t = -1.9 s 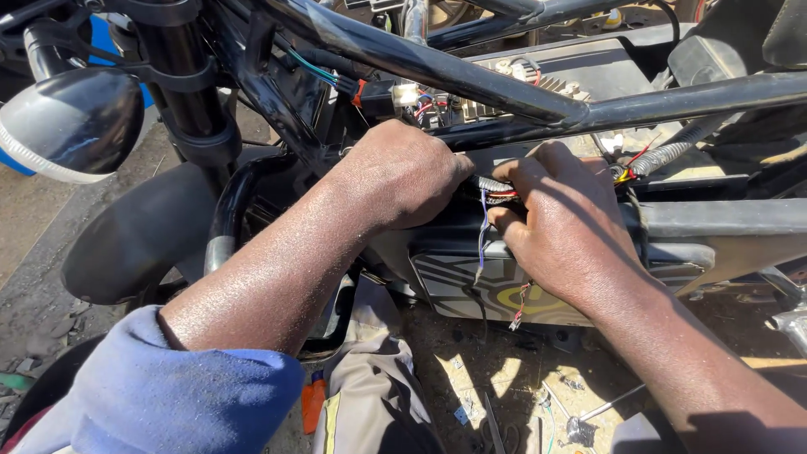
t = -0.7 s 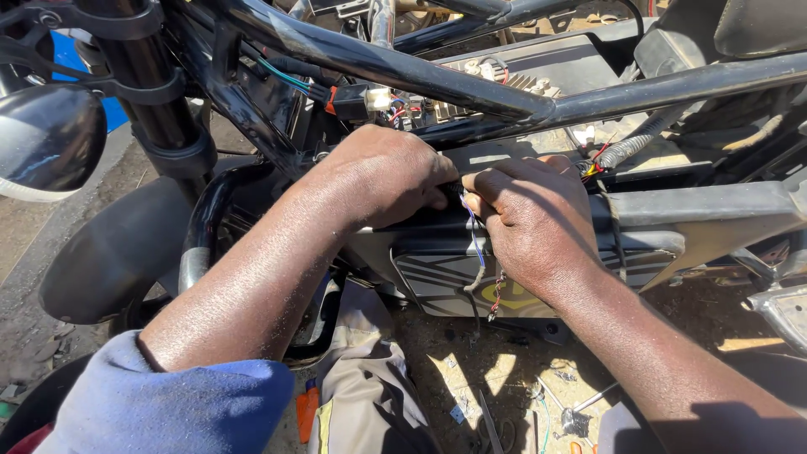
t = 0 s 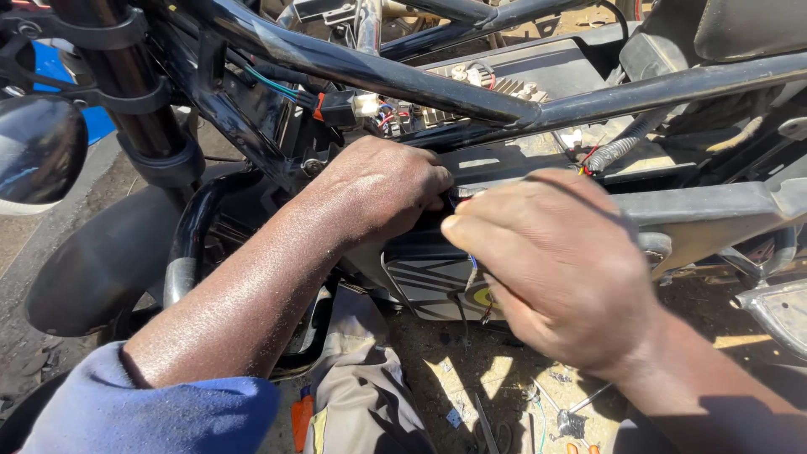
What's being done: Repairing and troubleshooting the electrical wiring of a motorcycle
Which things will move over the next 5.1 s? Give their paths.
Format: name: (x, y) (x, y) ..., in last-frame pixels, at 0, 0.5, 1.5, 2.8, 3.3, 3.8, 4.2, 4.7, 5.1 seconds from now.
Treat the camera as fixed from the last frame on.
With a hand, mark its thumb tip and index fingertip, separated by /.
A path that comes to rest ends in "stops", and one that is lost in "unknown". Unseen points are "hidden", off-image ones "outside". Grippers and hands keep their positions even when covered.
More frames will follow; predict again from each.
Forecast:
wiring harness in ribbed black sleeve: (462, 197) (509, 193) (511, 192) (496, 188) (496, 190) (497, 192) (565, 174) (539, 189) (533, 190)
right hand: (500, 222)/(466, 211) (619, 185)/(579, 161) (623, 144)/(624, 153) (618, 150)/(628, 184) (616, 153)/(621, 186) (620, 154)/(642, 197) (601, 164)/(661, 195) (650, 123)/(658, 183) (648, 134)/(648, 184)

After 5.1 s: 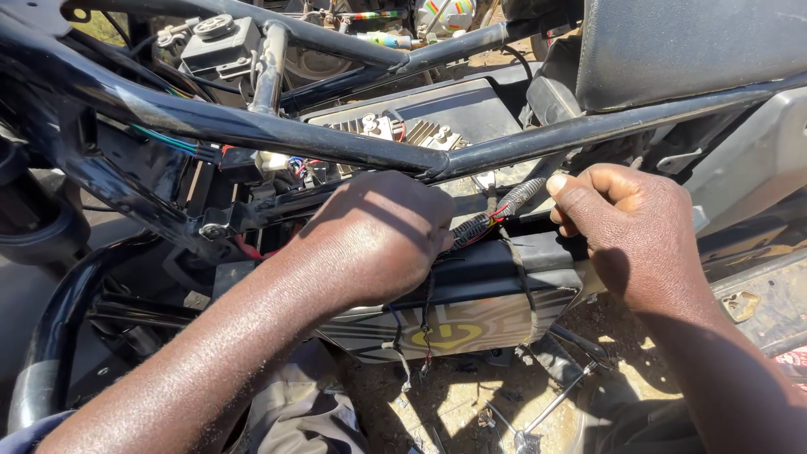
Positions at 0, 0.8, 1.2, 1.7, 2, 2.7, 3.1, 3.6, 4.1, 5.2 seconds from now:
finned metal regulator module with short lead: (432, 136) (432, 136) (432, 136) (432, 136) (432, 136) (423, 95) (430, 69) (427, 69) (428, 94) hidden
wiring harness in ribbed black sleeve: (467, 232) (460, 233) (462, 230) (457, 234) (471, 230) (429, 243) stops
left hand: (439, 242)/(424, 245) (417, 244)/(424, 235) (445, 273)/(438, 230) (435, 270)/(433, 228) (405, 256)/(424, 247) (393, 97)/(418, 61) (401, 67)/(421, 42) (395, 62)/(418, 41) (407, 78)/(430, 56) (389, 60)/(432, 2)
right hand: (559, 185)/(564, 231) (530, 222)/(509, 203) (492, 221)/(491, 213) (520, 186)/(551, 227) (485, 93)/(483, 105) (461, 115)/(452, 96) (455, 85)/(447, 83) (453, 88)/(449, 92) (461, 98)/(463, 99) (440, 143)/(452, 141)

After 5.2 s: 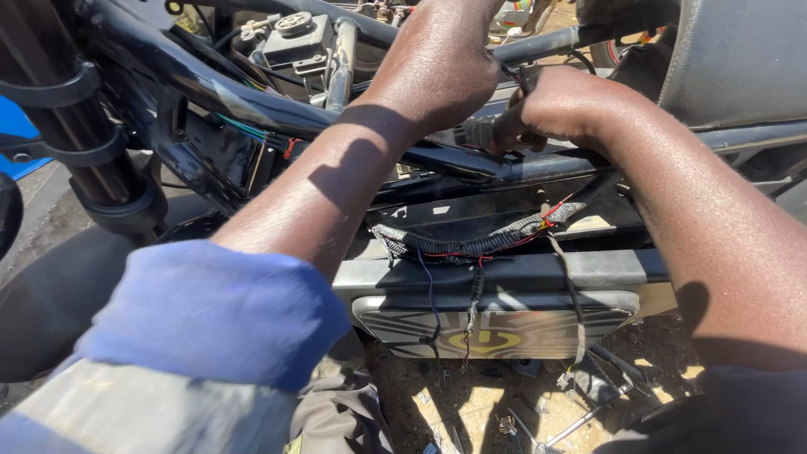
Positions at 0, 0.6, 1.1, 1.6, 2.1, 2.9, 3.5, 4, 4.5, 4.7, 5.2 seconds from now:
finned metal regulator module with short lead: hidden (506, 142) (478, 125) (520, 70) (455, 299) (433, 290) (446, 280) (432, 266) (416, 321) (517, 79) (505, 126)
wiring harness in ribbed black sleeve: (482, 246) (484, 246) (486, 241) (489, 242) (497, 240) (497, 240) (497, 240) (497, 240) (497, 240) (497, 240) (484, 240)
left hand: (469, 65)/(522, 8) (368, 252)/(388, 253) (357, 278)/(375, 278) (417, 253)/(436, 192) (411, 331)/(469, 281) (398, 310)/(445, 273) (440, 278)/(476, 239) (415, 296)/(399, 272) (437, 285)/(396, 310) (407, 190)/(372, 230) (368, 244)/(363, 237)
right hand: (505, 149)/(517, 148) (541, 145)/(542, 142) (501, 147)/(467, 118) (527, 147)/(564, 40) (462, 344)/(478, 265) (463, 339)/(456, 287) (493, 344)/(469, 320) (504, 302)/(541, 229) (429, 341)/(445, 254) (504, 147)/(541, 70) (540, 146)/(510, 103)

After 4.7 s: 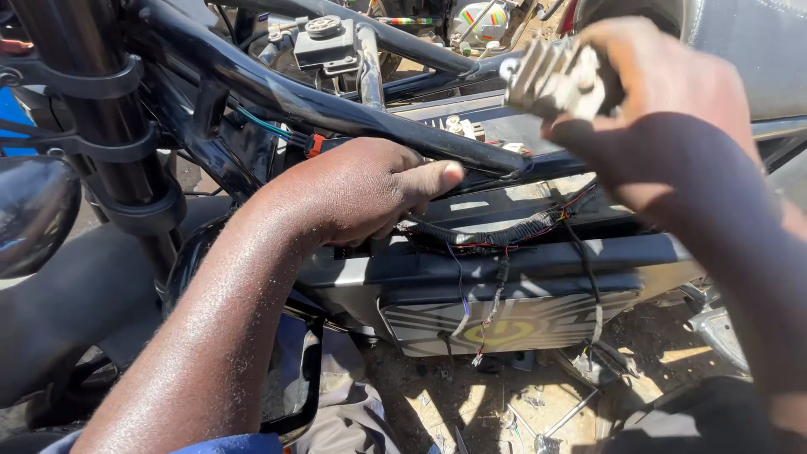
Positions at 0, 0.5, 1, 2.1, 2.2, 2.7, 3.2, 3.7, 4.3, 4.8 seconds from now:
finned metal regulator module with short lead: (555, 78) (516, 128) (461, 120) (467, 126) stops
left hand: (455, 181)/(415, 221) (409, 236)/(399, 231) (332, 189)/(346, 180) (353, 189)/(349, 184) (355, 190)/(353, 182) (414, 226)/(430, 212) (487, 253)/(492, 230) (489, 246)/(473, 240) (487, 257)/(468, 242) (486, 259)/(470, 243)
right hand: (534, 142)/(566, 72) (546, 146)/(514, 106) (469, 119)/(429, 108) (512, 354)/(515, 345) outside (644, 293)/(625, 283) (552, 287)/(534, 255) (542, 297)/(534, 244) (709, 318)/(710, 315) outside

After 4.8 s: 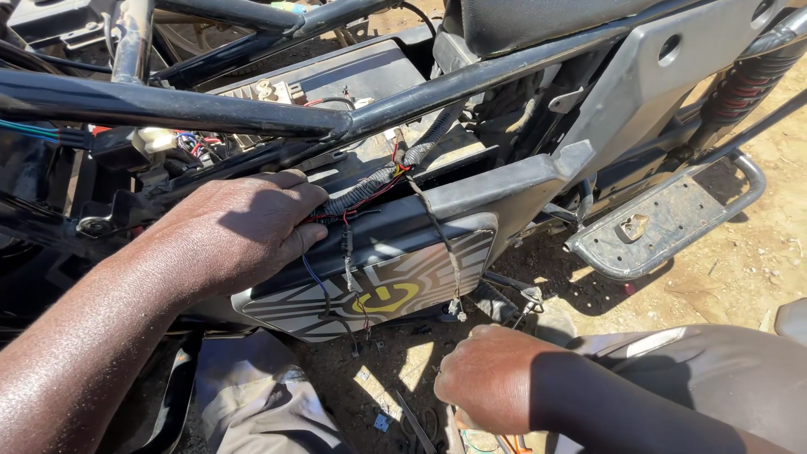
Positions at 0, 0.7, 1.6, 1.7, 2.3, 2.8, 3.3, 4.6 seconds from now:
right hand: (463, 405)/(479, 403) (596, 235)/(625, 200) unknown

